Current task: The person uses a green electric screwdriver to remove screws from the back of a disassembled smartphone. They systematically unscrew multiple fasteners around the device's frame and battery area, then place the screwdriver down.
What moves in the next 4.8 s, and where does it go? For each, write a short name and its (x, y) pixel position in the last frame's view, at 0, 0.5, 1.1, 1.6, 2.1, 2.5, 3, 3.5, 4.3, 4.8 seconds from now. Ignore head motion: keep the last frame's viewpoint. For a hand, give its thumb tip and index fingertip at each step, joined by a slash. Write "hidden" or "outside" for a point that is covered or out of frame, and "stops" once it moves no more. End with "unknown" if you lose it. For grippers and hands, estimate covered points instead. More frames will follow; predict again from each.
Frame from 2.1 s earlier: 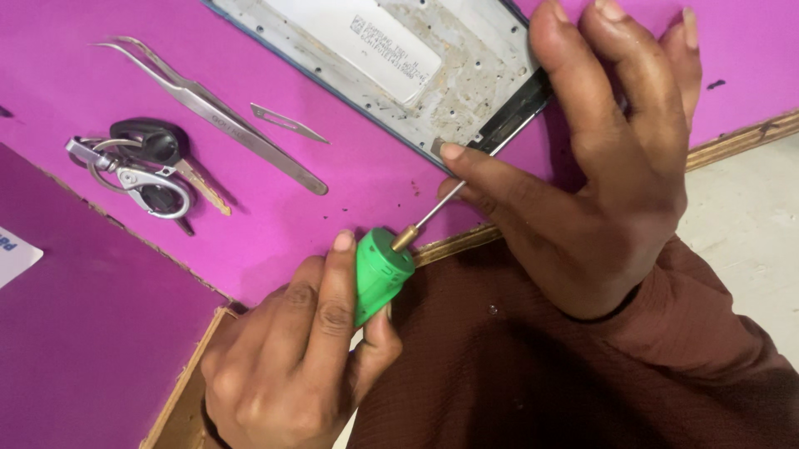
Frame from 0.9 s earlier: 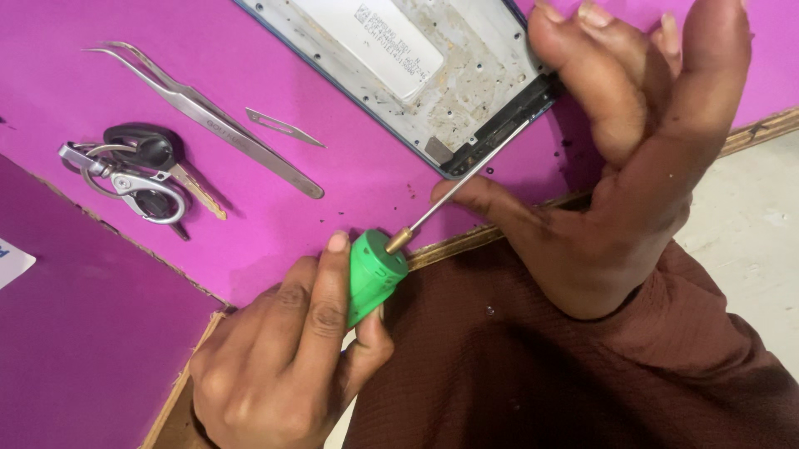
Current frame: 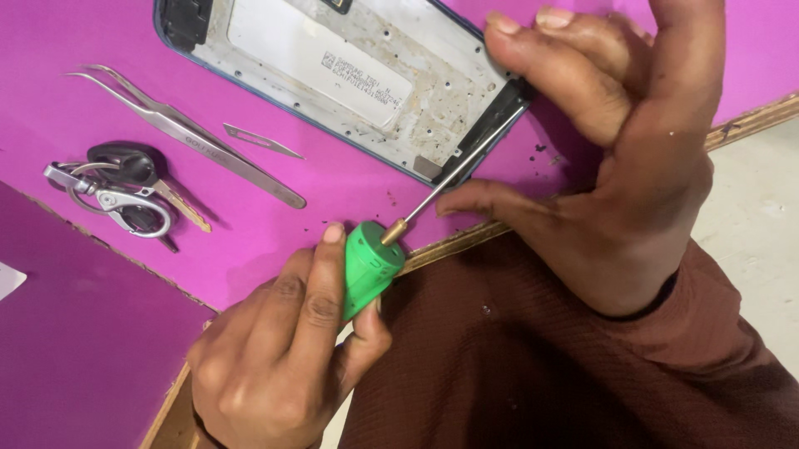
disassembled smartphone frame: (343, 69) (339, 66) (344, 56) (345, 52) (348, 48) (348, 45) (351, 41) (353, 40) (353, 41) (359, 40)
right hand: (460, 204)/(604, 10) (467, 201)/(544, 3) (482, 181)/outside (487, 181)/outside (486, 185)/outside (486, 186)/outside (491, 199)/(657, 24) (489, 201)/(657, 21) (490, 200)/(641, 34) (492, 197)/(645, 41)

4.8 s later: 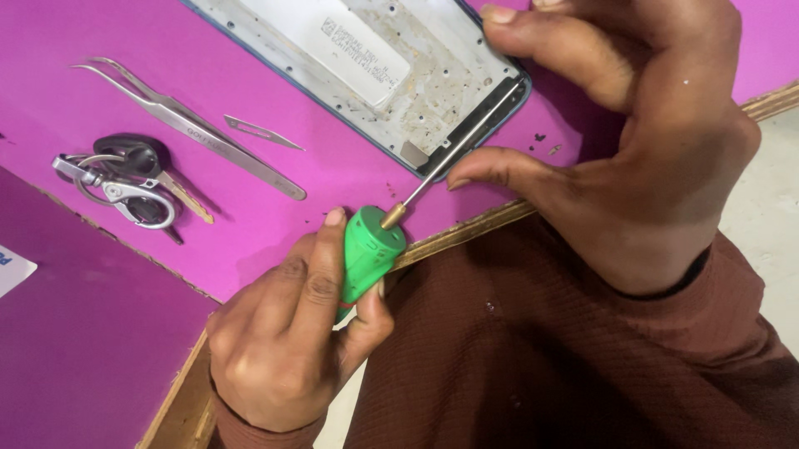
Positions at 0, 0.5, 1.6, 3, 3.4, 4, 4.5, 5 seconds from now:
green electric screwdriver: (368, 248) (375, 248) (464, 390) (187, 286) (185, 284) (193, 282) (202, 291) (226, 293)
disassembled smartphone frame: (356, 41) (350, 37) (365, 73) stops
left hand: (368, 272)/(330, 209) (374, 270)/(339, 207) (464, 423)/(457, 351) (171, 333)/(208, 242) (173, 330)/(203, 237) (178, 332)/(204, 233) (201, 339)/(213, 247) (219, 340)/(233, 240)
right hand: (485, 183)/(619, 19) (482, 180)/(618, 21) (643, 231)/(606, 220) (449, 175)/(450, 152) (436, 159)/(442, 139) (526, 169)/(545, 140) (561, 79)/outside (418, 209)/(495, 65)

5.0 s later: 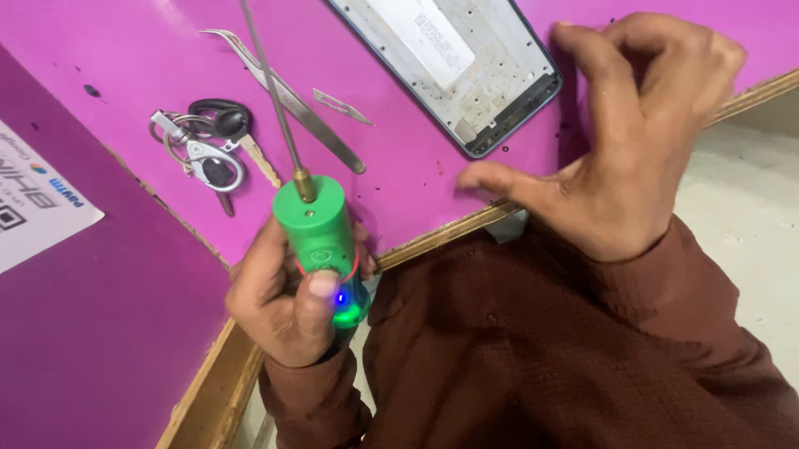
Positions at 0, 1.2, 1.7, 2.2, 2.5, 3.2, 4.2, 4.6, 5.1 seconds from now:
green electric screwdriver: (318, 231) (416, 199) (415, 195) (418, 191) (419, 188) (424, 186) (420, 194) (427, 198) (432, 191)
disassembled smartphone frame: (443, 50) (508, 109) (493, 104) (489, 97) (488, 99) (485, 101) (483, 103) (479, 102) (475, 98)
left hand: (324, 265)/(317, 190) (409, 224)/(396, 158) (411, 219)/(395, 152) (412, 215)/(395, 147) (411, 214)/(398, 141) (418, 206)/(405, 138) (412, 217)/(394, 153) (417, 219)/(402, 157) (423, 213)/(407, 149)
right hand: (488, 180)/(584, 52) (577, 175)/(679, 41) (554, 146)/(668, 33) (554, 142)/(636, 48) (555, 148)/(643, 48) (548, 161)/(648, 45) (549, 168)/(649, 49) (545, 166)/(656, 41) (544, 159)/(637, 56)

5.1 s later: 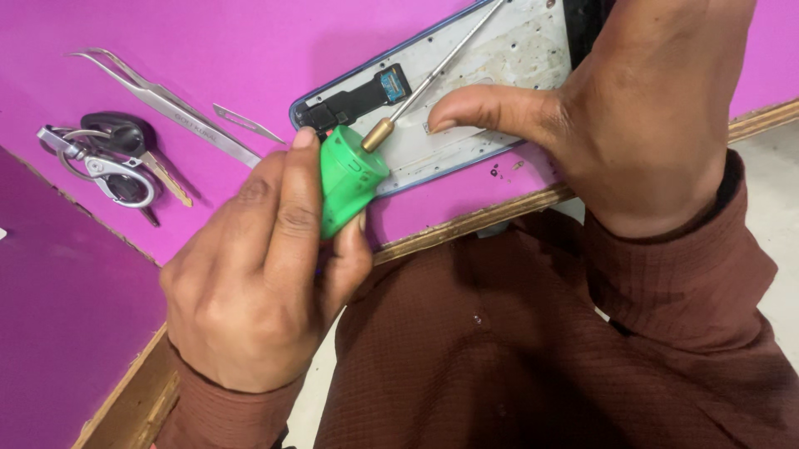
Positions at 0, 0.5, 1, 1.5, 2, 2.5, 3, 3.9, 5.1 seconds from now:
green electric screwdriver: (348, 177) (346, 178) (345, 177) (344, 176) (343, 180) (286, 274) (467, 442) (446, 311) (451, 284)
disassembled smartphone frame: (447, 81) (450, 78) (447, 77) (447, 77) (458, 70) (459, 97) (459, 97) (497, 76) (506, 54)
left hand: (348, 204)/(303, 127) (343, 205)/(299, 129) (342, 206)/(300, 129) (345, 205)/(297, 124) (344, 211)/(294, 124) (322, 287)/(253, 218) outside/(445, 398) (461, 332)/(395, 263) (462, 311)/(401, 250)
right hand: (503, 137)/(593, 0) (512, 130)/outside (512, 132)/outside (509, 132)/outside (508, 125)/outside (553, 140)/outside outside/(584, 327) (462, 264)/(519, 118) (462, 238)/(479, 97)

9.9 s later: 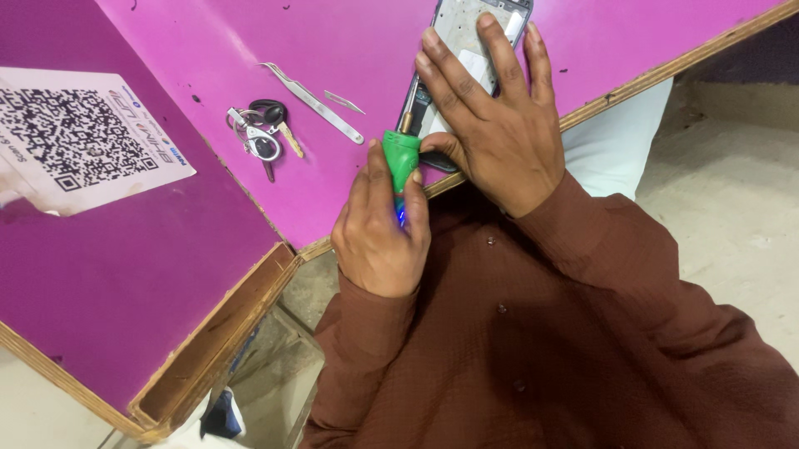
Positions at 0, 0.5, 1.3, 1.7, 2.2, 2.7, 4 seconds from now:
green electric screwdriver: (401, 158) (400, 156) (404, 152) (406, 154) (409, 152) (414, 147) (418, 142)
left hand: (409, 175)/(370, 138) (411, 174)/(372, 137) (414, 170)/(374, 133) (417, 169)/(377, 132) (420, 169)/(381, 132) (425, 163)/(385, 125) (431, 157)/(390, 119)
right hand: (412, 148)/(418, 57) (412, 146)/(418, 56) (416, 145)/(421, 57) (416, 145)/(421, 54) (420, 143)/(423, 56) (422, 143)/(425, 55) (427, 137)/(428, 47)

